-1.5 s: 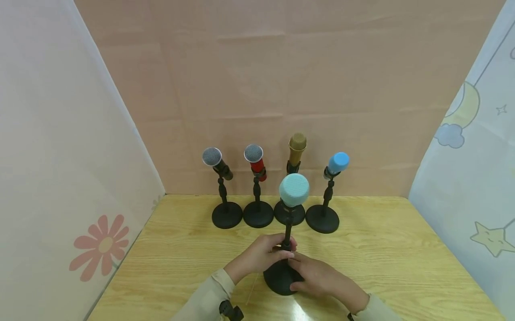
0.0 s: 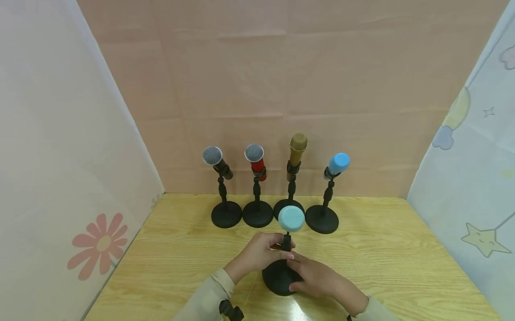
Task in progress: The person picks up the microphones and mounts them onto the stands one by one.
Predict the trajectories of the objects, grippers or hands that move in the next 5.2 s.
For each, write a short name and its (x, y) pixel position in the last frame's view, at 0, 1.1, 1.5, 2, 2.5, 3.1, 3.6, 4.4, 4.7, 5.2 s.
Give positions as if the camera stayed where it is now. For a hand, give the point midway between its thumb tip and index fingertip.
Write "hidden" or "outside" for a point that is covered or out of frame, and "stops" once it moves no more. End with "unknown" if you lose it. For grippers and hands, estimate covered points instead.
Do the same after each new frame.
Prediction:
black stand with mint microphone: (286, 247) (283, 246) (272, 240) (263, 237) (248, 233) (229, 227) (212, 223) (192, 211) (190, 207) (189, 203)
left hand: (298, 255) (282, 275) (273, 271) (263, 268) (251, 262) (233, 256) (217, 252) (200, 240) (197, 235) (196, 230)
right hand: (291, 281) (290, 277) (279, 272) (270, 268) (256, 262) (237, 256) (222, 252) (204, 241) (202, 237) (200, 232)

